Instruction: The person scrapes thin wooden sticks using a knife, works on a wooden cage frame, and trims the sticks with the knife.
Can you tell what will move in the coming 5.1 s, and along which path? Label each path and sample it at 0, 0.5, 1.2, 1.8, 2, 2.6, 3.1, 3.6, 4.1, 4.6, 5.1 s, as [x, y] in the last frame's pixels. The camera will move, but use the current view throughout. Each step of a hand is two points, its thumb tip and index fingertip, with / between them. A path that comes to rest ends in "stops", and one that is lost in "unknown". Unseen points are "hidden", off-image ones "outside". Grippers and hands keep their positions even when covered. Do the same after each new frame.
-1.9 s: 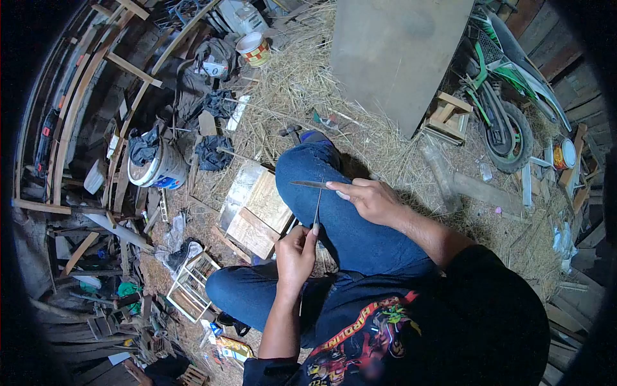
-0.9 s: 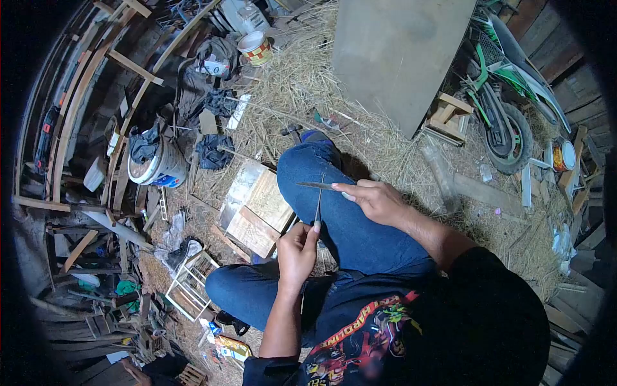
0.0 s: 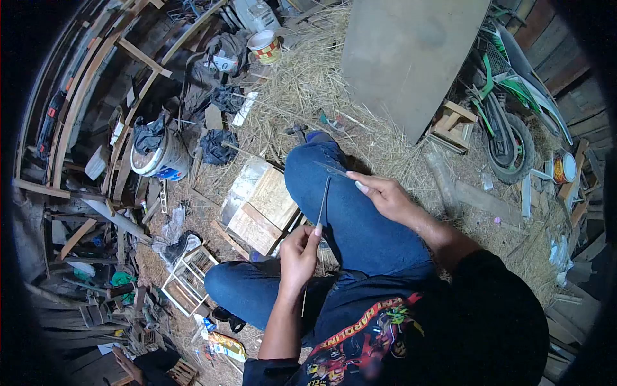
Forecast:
black-handled knife: [346, 175] [340, 184] [343, 188] [348, 182] [345, 191] [345, 186] [343, 191] [342, 187] [341, 190] [345, 185] [343, 190]
thin wooden stick: [316, 236] [321, 229] [321, 230] [313, 243] [324, 227] [319, 238] [320, 225] [324, 214] [325, 215] [321, 231] [324, 218]
left hand: [317, 228]/[318, 239] [324, 218]/[325, 228] [324, 220]/[324, 231] [316, 232]/[319, 244] [328, 215]/[327, 227] [323, 227]/[323, 237] [325, 212]/[326, 224] [327, 201]/[329, 213] [327, 203]/[329, 215] [324, 219]/[326, 233] [328, 205]/[329, 219]
right hand: [360, 186]/[350, 171] [354, 195]/[340, 185] [358, 198]/[343, 187] [358, 193]/[345, 180] [361, 200]/[347, 187] [365, 196]/[347, 184] [362, 199]/[346, 188] [357, 197]/[343, 186] [359, 200]/[341, 189] [360, 196]/[346, 183] [361, 200]/[344, 189]

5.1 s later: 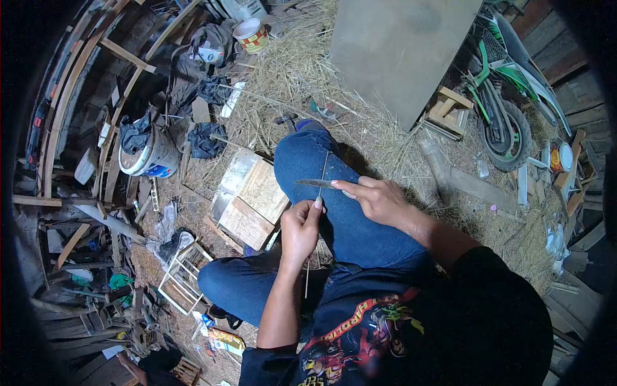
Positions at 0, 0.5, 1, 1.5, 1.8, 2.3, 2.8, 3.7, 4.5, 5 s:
black-handled knife: [335, 184] [340, 178] [340, 189] [336, 190] [336, 186] [341, 181] [333, 145] [305, 148] [309, 171] [335, 170]
thin wooden stick: [316, 214] [312, 242] [317, 219] [314, 220] [311, 230] [302, 248] [315, 235] [293, 220] [301, 217] [309, 211]
left hand: [319, 201]/[321, 214] [314, 231]/[314, 243] [315, 203]/[325, 217] [309, 204]/[318, 221] [309, 221]/[314, 236] [294, 238]/[304, 255] [307, 230]/[322, 245] [287, 239]/[304, 247] [296, 222]/[311, 225] [307, 212]/[315, 221]
right hand: [355, 193]/[336, 183] [358, 189]/[341, 177] [357, 197]/[340, 186] [356, 197]/[336, 188] [354, 195]/[335, 186] [353, 195]/[339, 180] [315, 170]/[323, 175] [286, 166]/[295, 176] [314, 188]/[318, 181] [350, 177]/[336, 161]

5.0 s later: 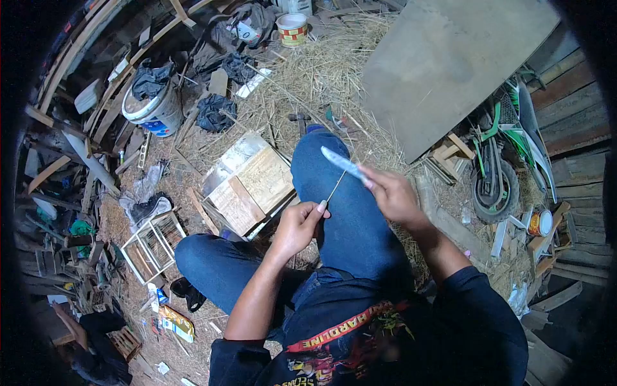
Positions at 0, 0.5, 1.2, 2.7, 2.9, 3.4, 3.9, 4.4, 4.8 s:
black-handled knife: [359, 174] [360, 180] [364, 180] [208, 227] [213, 230] [225, 234] [270, 223] [305, 222] [317, 227]
thin wooden stick: [323, 206] [323, 208] [322, 205] [172, 223] [174, 222] [183, 221] [218, 189] [253, 180] [277, 182]
small flat wooden plank: [247, 199] [247, 199] [247, 199] [243, 197] [248, 195] [281, 178] [328, 169] [323, 196] [318, 197]
left hand: [323, 205]/[325, 217] [322, 209]/[320, 214] [321, 205]/[319, 212] [192, 223]/[201, 234] [193, 223]/[203, 235] [200, 223]/[212, 234] [239, 199]/[250, 218] [275, 191]/[281, 213] [298, 199]/[300, 221]
right hand: [371, 184]/[362, 166] [375, 190]/[365, 172] [372, 192]/[364, 171] [247, 218]/[250, 199] [254, 211]/[252, 195] [294, 187]/[292, 175] [348, 188]/[346, 168] [343, 221]/[341, 200] [341, 220]/[340, 198]

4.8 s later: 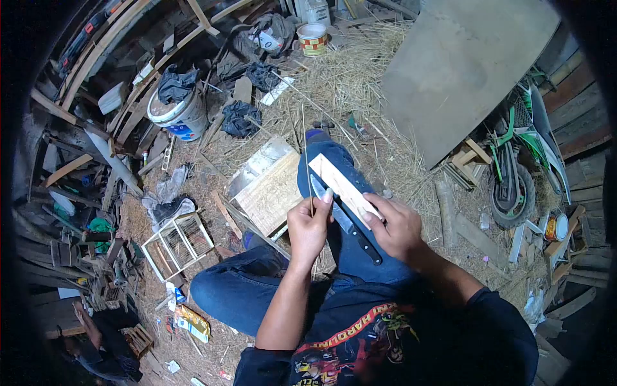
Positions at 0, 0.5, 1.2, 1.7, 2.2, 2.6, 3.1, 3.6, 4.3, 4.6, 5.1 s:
black-handled knife: [345, 221] [361, 221] [362, 164] [359, 168] [358, 171] [358, 169] [358, 189] [358, 190] [360, 187] stops
thin wooden stick: [308, 179] [327, 173] [335, 222] [336, 222] [334, 222] [336, 218] [337, 216] [338, 215] stops
left hand: [328, 194]/[329, 215] [347, 193]/[348, 215] [335, 219]/[340, 227] [335, 219]/[340, 225] [339, 221]/[338, 219] [336, 216]/[341, 220] [336, 213]/[341, 219] [337, 214]/[339, 217] [340, 215]/[342, 218] stops
right hand: [368, 214]/[367, 194] [365, 225]/[366, 213] [372, 169]/[362, 155] [369, 178]/[356, 162] [367, 179]/[355, 162] [368, 177]/[355, 161] [376, 193]/[356, 181] [376, 197]/[359, 181] [374, 193]/[358, 180] [374, 192]/[360, 174] [372, 196]/[361, 173]

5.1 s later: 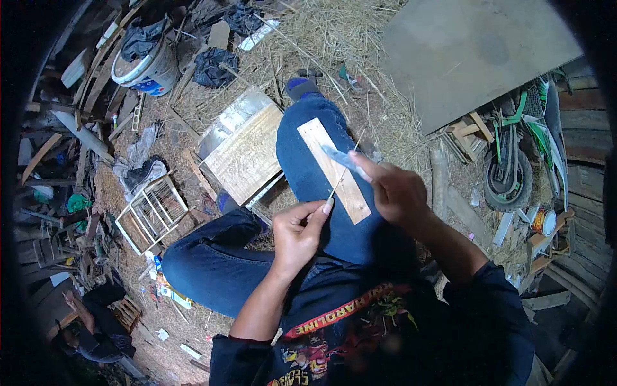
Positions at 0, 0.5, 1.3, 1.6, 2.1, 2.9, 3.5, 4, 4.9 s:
black-handled knife: [360, 168] [356, 168] [364, 167] [362, 173] [363, 167] [354, 170] [346, 188] [351, 175] [346, 191]
left hand: [327, 206]/[328, 205] [328, 208]/[327, 204] [328, 208]/[335, 224] [327, 209]/[332, 220] [329, 210]/[331, 215] [323, 212]/[321, 213] [323, 210]/[322, 212] [322, 210]/[324, 213] [326, 204]/[329, 213]
right hand: [368, 181]/[357, 153] [374, 179]/[354, 155] [373, 182]/[361, 157] [372, 186]/[360, 160] [375, 187]/[357, 164] [369, 180]/[351, 160] [370, 190]/[348, 176] [376, 179]/[356, 160] [368, 198]/[347, 181]

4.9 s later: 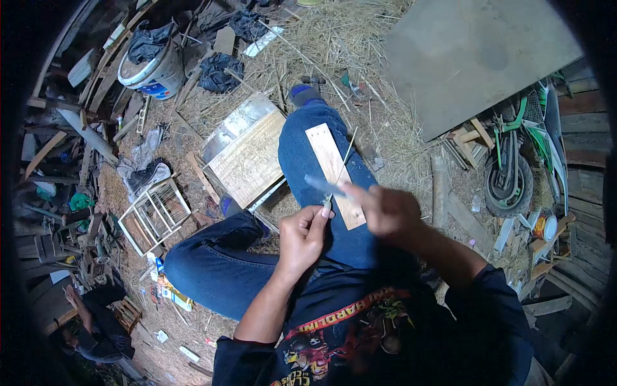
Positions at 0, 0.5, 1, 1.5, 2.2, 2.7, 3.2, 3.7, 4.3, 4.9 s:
black-handled knife: [346, 194] [350, 183] [354, 170] [356, 166] [343, 187] [340, 201] [345, 197] [350, 166] [351, 165] [338, 186]
thin wooden stick: [329, 203] [330, 199] [323, 220] [323, 219] [322, 216] [321, 214] [326, 207] [328, 185] stops
left hand: [326, 207]/[330, 215] [326, 213]/[331, 220] [321, 225]/[328, 235] [321, 226]/[321, 229] [320, 224]/[322, 229] [319, 221]/[324, 227] [323, 214]/[329, 223] [326, 191]/[334, 205] [324, 195]/[332, 215] [327, 195]/[331, 213]
right hand: [368, 201]/[347, 184] [369, 189]/[346, 173] [371, 185]/[351, 167] [371, 176]/[352, 154] [369, 192]/[345, 180] [366, 206]/[339, 188] [369, 204]/[342, 189] [372, 174]/[348, 153] [370, 173]/[349, 153] [366, 186]/[339, 171]

